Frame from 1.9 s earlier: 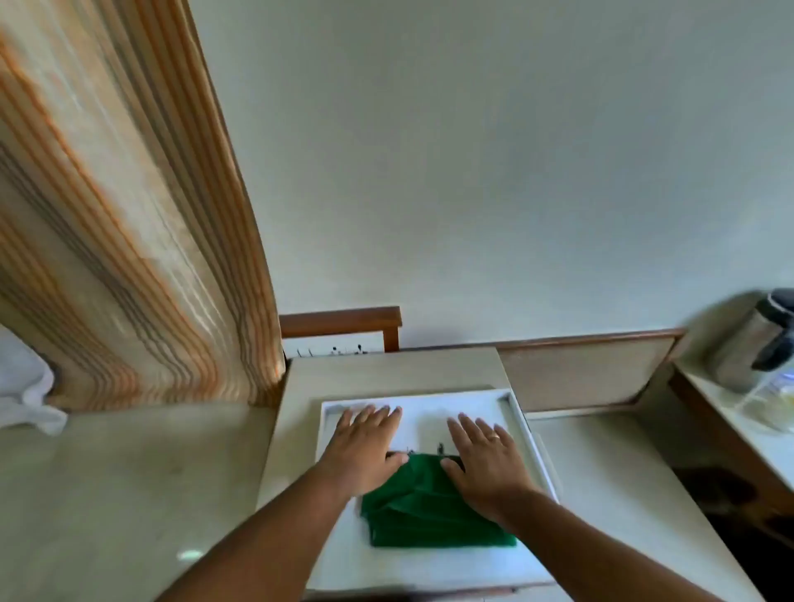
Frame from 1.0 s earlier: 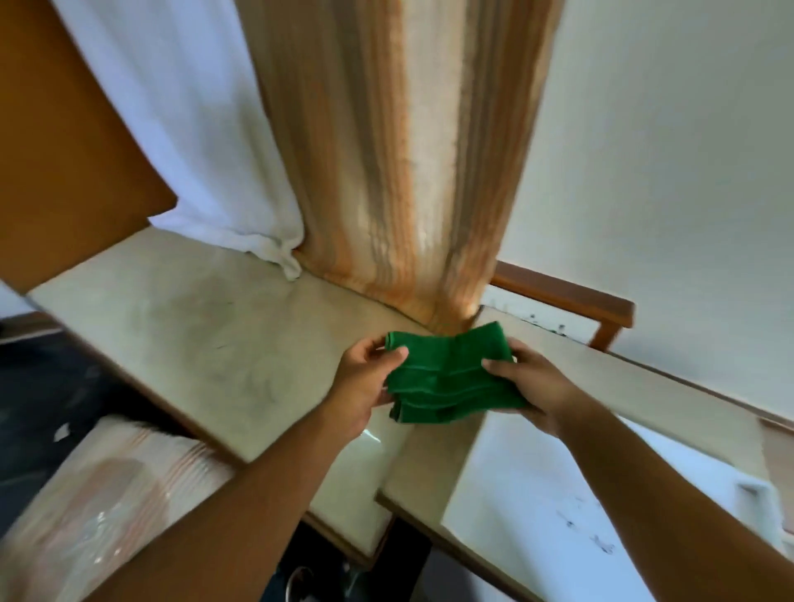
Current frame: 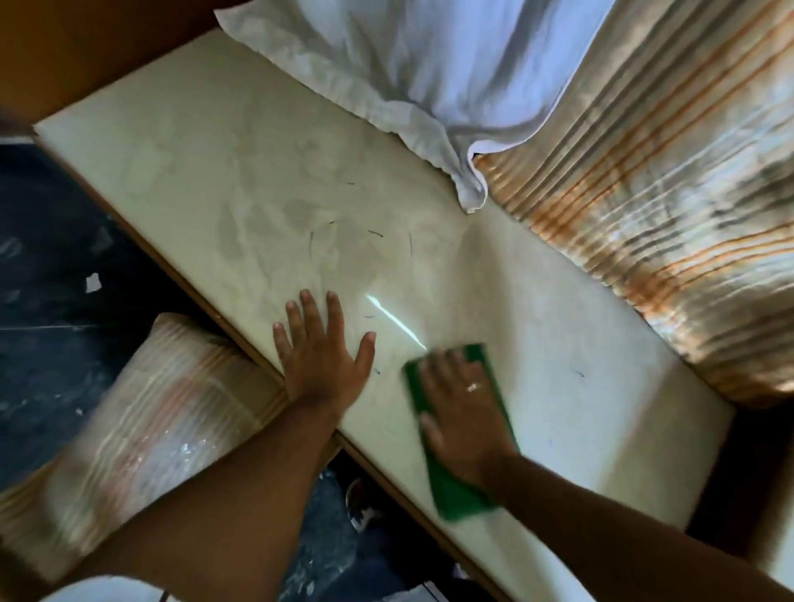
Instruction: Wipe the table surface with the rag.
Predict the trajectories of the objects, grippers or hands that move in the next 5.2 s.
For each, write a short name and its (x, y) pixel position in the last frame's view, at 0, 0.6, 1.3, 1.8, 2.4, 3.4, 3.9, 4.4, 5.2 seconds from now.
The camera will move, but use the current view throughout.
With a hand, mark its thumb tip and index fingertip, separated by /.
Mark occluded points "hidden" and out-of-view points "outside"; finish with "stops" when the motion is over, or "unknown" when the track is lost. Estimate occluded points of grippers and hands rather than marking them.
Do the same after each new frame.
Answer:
green rag: (462, 429) (504, 470) (565, 386) (472, 415) (407, 395) (321, 225) (348, 246) (494, 315) (410, 277)
left hand: (367, 336)/(328, 298) (366, 337)/(327, 296) (364, 335)/(324, 297) (344, 314)/(310, 278) (244, 224)/(211, 195) stops
right hand: (421, 412)/(425, 358) (469, 472)/(447, 419) (537, 361)/(539, 323) (426, 401)/(426, 356) (362, 405)/(350, 357) (278, 210)/(285, 173) (308, 227)/(318, 187) (463, 281)/(494, 255) (373, 276)/(368, 241)

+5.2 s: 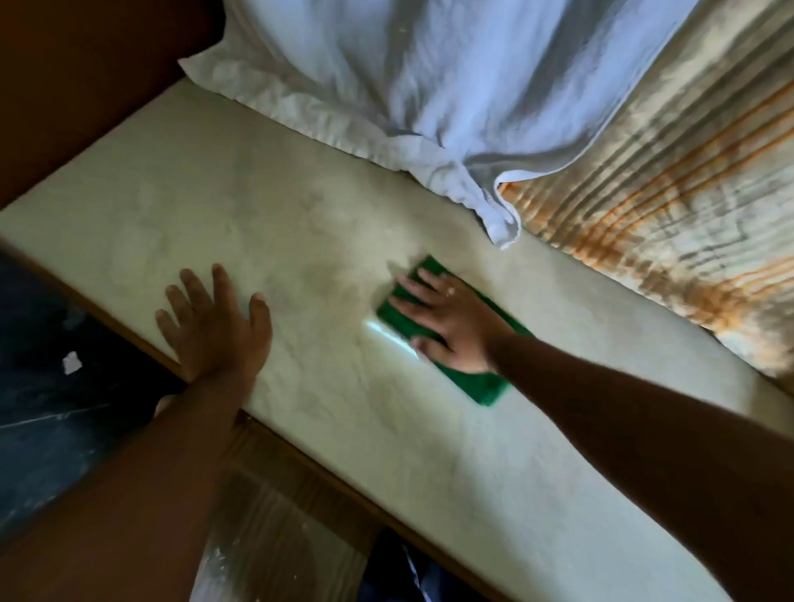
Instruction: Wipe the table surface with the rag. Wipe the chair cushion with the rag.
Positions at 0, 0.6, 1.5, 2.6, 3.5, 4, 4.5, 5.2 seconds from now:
green rag: (455, 330) (466, 471) outside (177, 499) outside (215, 525) (149, 478) (250, 469)
left hand: (256, 302)/(214, 275) (371, 370)/(343, 352) outside (89, 584)/(74, 565) (89, 583)/(77, 563) (86, 584)/(75, 566) (82, 586)/(69, 566) (164, 589)/(120, 567)
right hand: (416, 337)/(401, 298) (500, 464)/(509, 411) outside/(281, 590) (141, 517)/(128, 491) outside (189, 546)/(171, 512) (106, 502)/(99, 468) (230, 486)/(210, 458)

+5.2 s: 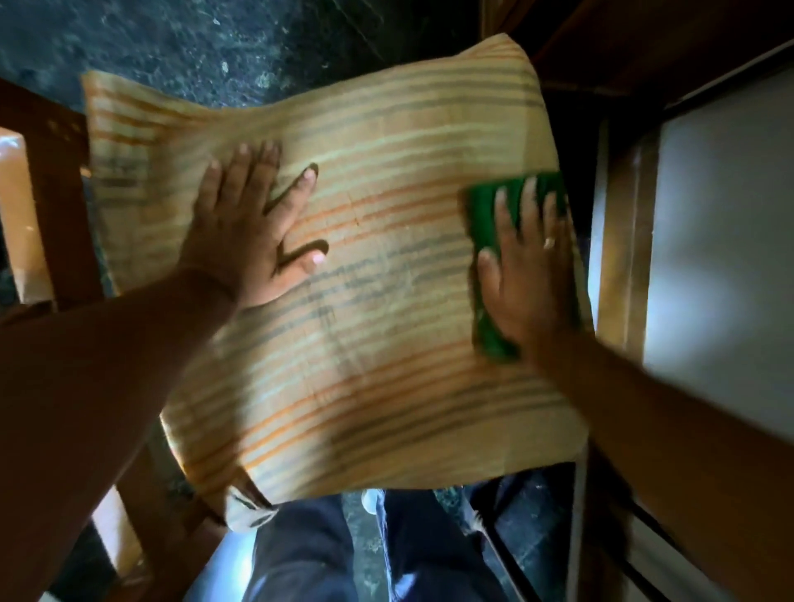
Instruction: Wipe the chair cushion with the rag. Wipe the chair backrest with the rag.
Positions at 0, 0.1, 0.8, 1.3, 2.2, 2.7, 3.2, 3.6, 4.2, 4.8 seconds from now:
green rag: (524, 264) (448, 390) (429, 393) (480, 284) (280, 226) (493, 124) (309, 451) (341, 469) hidden hidden
left hand: (316, 254)/(305, 172) (316, 253)/(304, 171) (318, 249)/(304, 169) (307, 244)/(290, 168) (278, 346)/(214, 305) (300, 219)/(285, 158) (294, 257)/(276, 217) (290, 469)/(278, 426) unknown
right hand: (481, 251)/(500, 194) (404, 400)/(399, 346) (392, 403)/(386, 340) (442, 274)/(454, 215) (238, 250)/(221, 186) (448, 106)/(472, 47) (305, 476)/(295, 402) (379, 481)/(391, 442) unknown

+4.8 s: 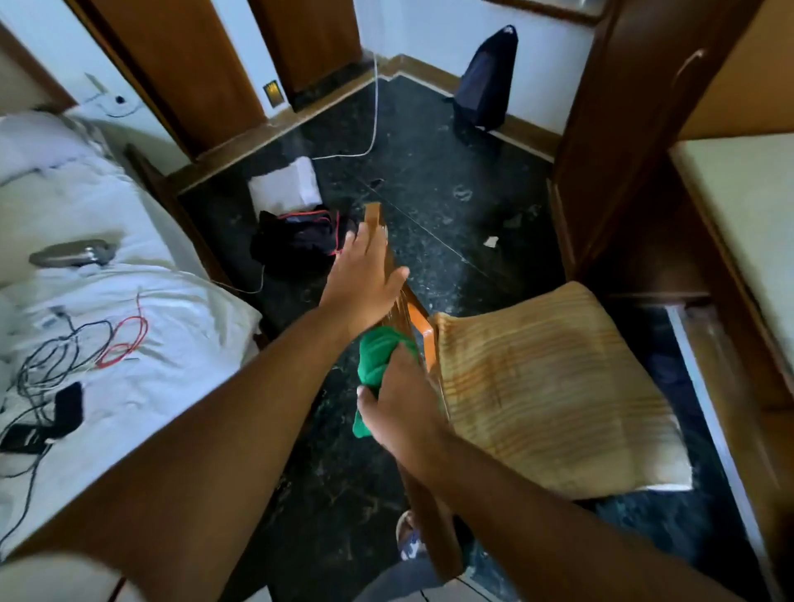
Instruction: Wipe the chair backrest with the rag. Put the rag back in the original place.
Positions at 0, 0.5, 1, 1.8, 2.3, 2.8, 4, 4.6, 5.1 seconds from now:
green rag: (382, 376) (376, 390) (424, 469) (402, 335) (399, 296) (373, 364) (377, 313) (370, 282) (370, 308)
left hand: (404, 267)/(377, 223) (403, 261)/(379, 227) (374, 286)/(356, 259) (371, 291)/(363, 260) (370, 286)/(362, 253) (352, 286)/(360, 269) (390, 325)/(391, 323) (376, 292)/(389, 303) (406, 325)/(379, 308)
right hand: (358, 382)/(391, 347) (363, 385)/(387, 351) (422, 483)/(413, 430) (404, 350)/(392, 304) (382, 306)/(381, 267) (363, 371)/(382, 306) (398, 346)/(434, 339) (412, 342)/(425, 345) (446, 366)/(469, 364)

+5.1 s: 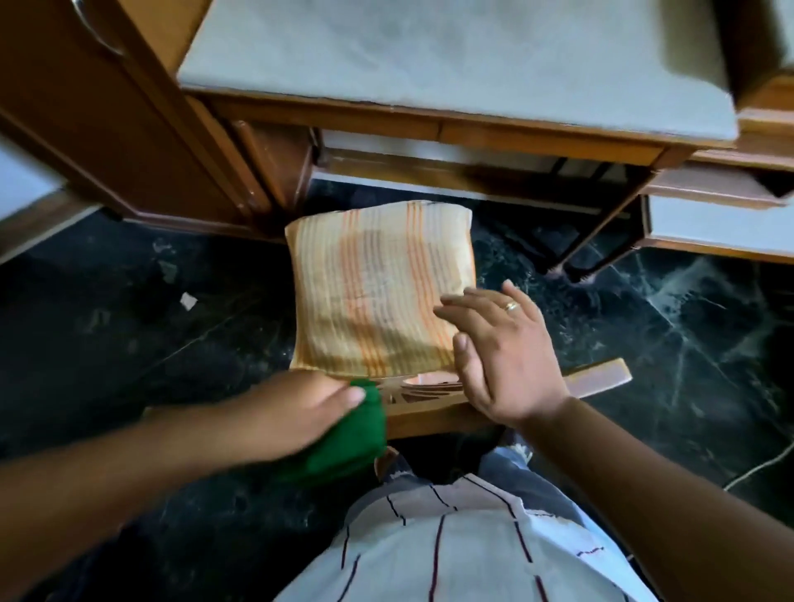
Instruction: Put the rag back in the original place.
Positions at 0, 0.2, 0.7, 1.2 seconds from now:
green rag: (330, 434) (471, 421) (767, 298) outside
left hand: (364, 387)/(331, 422) (485, 359)/(451, 406) (778, 232)/(722, 264) outside
right hand: (458, 332)/(440, 314) (593, 288)/(549, 271) outside/(789, 272) outside

